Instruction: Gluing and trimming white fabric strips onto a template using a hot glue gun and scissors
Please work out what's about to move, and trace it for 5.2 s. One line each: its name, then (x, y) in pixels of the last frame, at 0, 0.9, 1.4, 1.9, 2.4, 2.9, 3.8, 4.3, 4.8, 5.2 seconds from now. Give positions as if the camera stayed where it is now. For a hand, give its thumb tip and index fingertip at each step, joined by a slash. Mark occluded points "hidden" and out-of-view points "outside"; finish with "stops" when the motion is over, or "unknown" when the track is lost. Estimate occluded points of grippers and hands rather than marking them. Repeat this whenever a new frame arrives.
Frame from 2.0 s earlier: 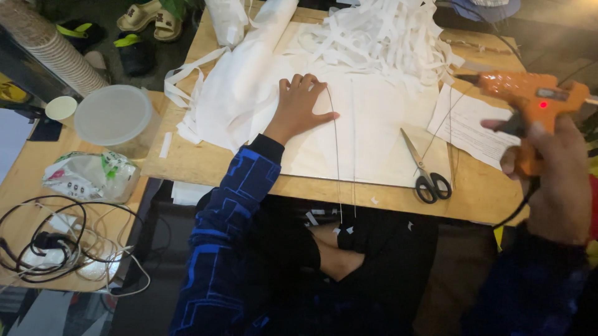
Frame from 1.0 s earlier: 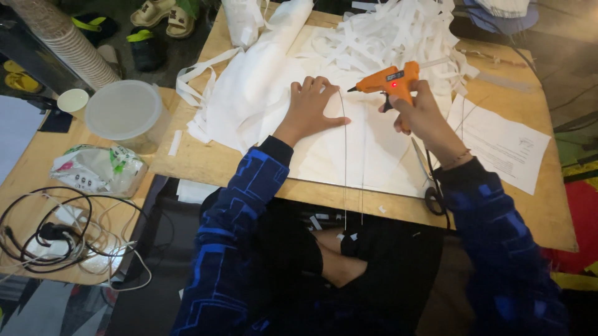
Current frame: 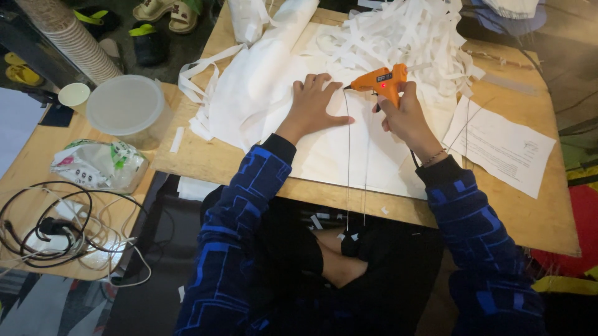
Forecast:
orange hot glue gun: (382, 83) (382, 83) (382, 84) (382, 86) (382, 91) (381, 97) (384, 104) (385, 107) (384, 109) (388, 113)
left hand: (353, 121)/(341, 87) (353, 121)/(341, 87) (353, 121)/(341, 87) (354, 121)/(340, 87) (353, 121)/(341, 87) (354, 122)/(341, 87) (358, 132)/(340, 86) stops
right hand: (383, 98)/(393, 90) (382, 99)/(394, 90) (382, 101)/(393, 92) (384, 103)/(396, 93) (383, 108)/(395, 99) (382, 115)/(394, 104) (384, 121)/(398, 110) (386, 127)/(399, 117) (386, 131)/(399, 119) (390, 134)/(403, 123)

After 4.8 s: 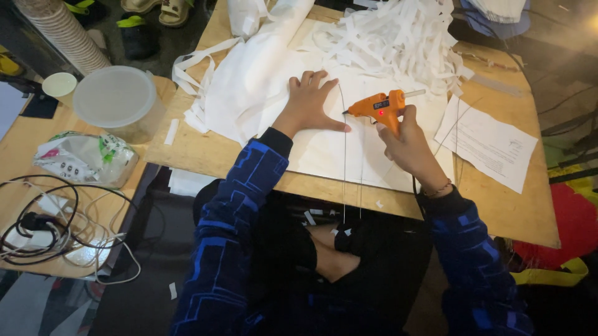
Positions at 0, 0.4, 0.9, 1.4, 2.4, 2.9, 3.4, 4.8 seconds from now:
orange hot glue gun: (379, 107) (383, 111) (385, 114) (385, 116) (479, 115) (509, 170) hidden (504, 169)
left hand: (351, 131)/(336, 83) (351, 131)/(336, 83) (352, 130)/(337, 83) (351, 131)/(336, 83) (336, 103)/(328, 71) (329, 93)/(331, 84) (319, 94)/(338, 76) (321, 96)/(334, 84)
right hand: (381, 128)/(394, 117) (384, 131)/(397, 120) (386, 134)/(398, 123) (386, 137)/(398, 127) (480, 128)/(459, 130) (516, 173)/(501, 198) (467, 142)/(478, 151) (355, 128)/(357, 124)

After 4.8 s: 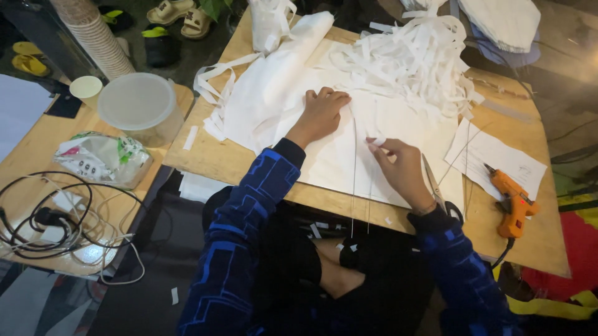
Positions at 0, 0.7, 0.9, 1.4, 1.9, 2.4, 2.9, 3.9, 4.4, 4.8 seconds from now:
white fabric strip: (370, 129) (358, 146) (357, 147) (353, 152) (351, 153) (353, 155) (353, 157) (356, 152) (364, 159) (376, 165)
left hand: (335, 113)/(349, 103) (350, 112)/(350, 104) (351, 115)/(350, 103) (352, 118)/(349, 104) (354, 125)/(349, 105) (358, 136)/(350, 104) (353, 117)/(353, 103) (347, 117)/(351, 105) (346, 123)/(359, 105) (371, 187)/(376, 176)
right hand: (368, 146)/(370, 143) (364, 165)/(365, 164) (362, 165)/(363, 164) (359, 169)/(359, 167) (357, 173)/(358, 168) (352, 189)/(351, 186) (385, 129)/(369, 118) (367, 198)/(350, 176) (400, 194)/(382, 178) (411, 193)/(390, 178)

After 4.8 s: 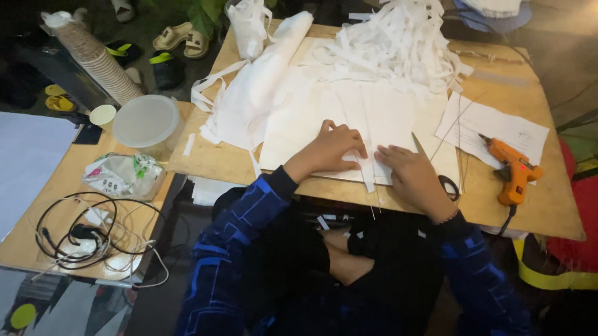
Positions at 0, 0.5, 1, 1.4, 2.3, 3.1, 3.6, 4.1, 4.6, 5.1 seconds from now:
orange hot glue gun: (516, 166) (516, 166) (516, 166) (512, 161) (479, 135) (388, 124) (385, 122) (385, 125) (384, 129) (383, 133)
white fabric strip: (361, 147) (350, 117) (342, 104) stops
left hand: (357, 169)/(362, 158) (356, 111)/(355, 105) (338, 89)/(336, 87) (351, 146)/(349, 137) (351, 154)/(345, 125) (354, 158)/(346, 123) (353, 158)/(346, 123) (353, 158)/(346, 123) (354, 159)/(346, 123) (356, 166)/(345, 123)
right hand: (396, 170)/(375, 158) (395, 172)/(371, 155) (394, 175)/(371, 157) (507, 166)/(526, 173) (458, 159)/(457, 142) (380, 144)/(386, 127) (379, 145)/(384, 126) (380, 150)/(386, 132) (377, 149)/(384, 132) (377, 155)/(383, 134)

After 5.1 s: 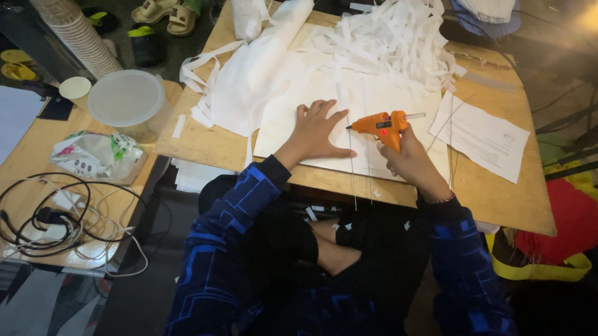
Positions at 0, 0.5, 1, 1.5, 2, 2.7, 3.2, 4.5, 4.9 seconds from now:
orange hot glue gun: (382, 126) (384, 129) (385, 134) (388, 137) (388, 141) (392, 147) (395, 150) (394, 154) (393, 157)
right hand: (381, 147)/(387, 126) (381, 149)/(388, 128) (383, 153)/(389, 133) (386, 157)/(392, 133) (385, 162)/(392, 137) (389, 164)/(396, 140) (391, 168)/(397, 145) (392, 173)/(399, 147) (390, 177)/(394, 153)

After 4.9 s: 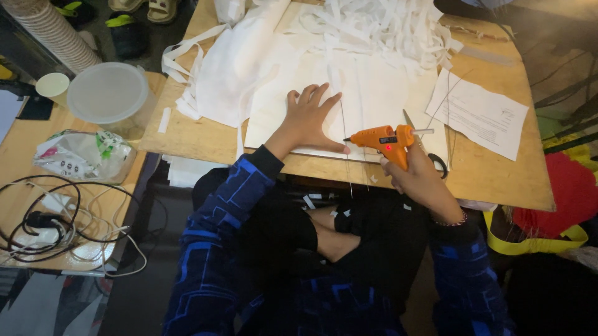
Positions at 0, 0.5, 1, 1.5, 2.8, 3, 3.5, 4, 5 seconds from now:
orange hot glue gun: (387, 141) (389, 145) (388, 147) (390, 152) (429, 147) (510, 138) (503, 136) (495, 141) (490, 140)
white fabric strip: (335, 72) (335, 72) (335, 72) (335, 72) (335, 72) (335, 72) (335, 72) (335, 72) (346, 86)
left hand: (350, 154)/(341, 96) (348, 159)/(339, 96) (342, 138)/(339, 96) (340, 130)/(339, 97) (331, 130)/(339, 97) (331, 124)/(337, 90) (327, 121)/(339, 85) (326, 125)/(343, 89) (323, 125)/(344, 79)
right hand: (384, 162)/(388, 137) (385, 165)/(390, 142) (384, 166)/(390, 145) (386, 172)/(392, 150) (417, 155)/(430, 148) (499, 145)/(486, 154) (499, 137)/(515, 165) (490, 140)/(511, 161) (347, 82)/(345, 89)

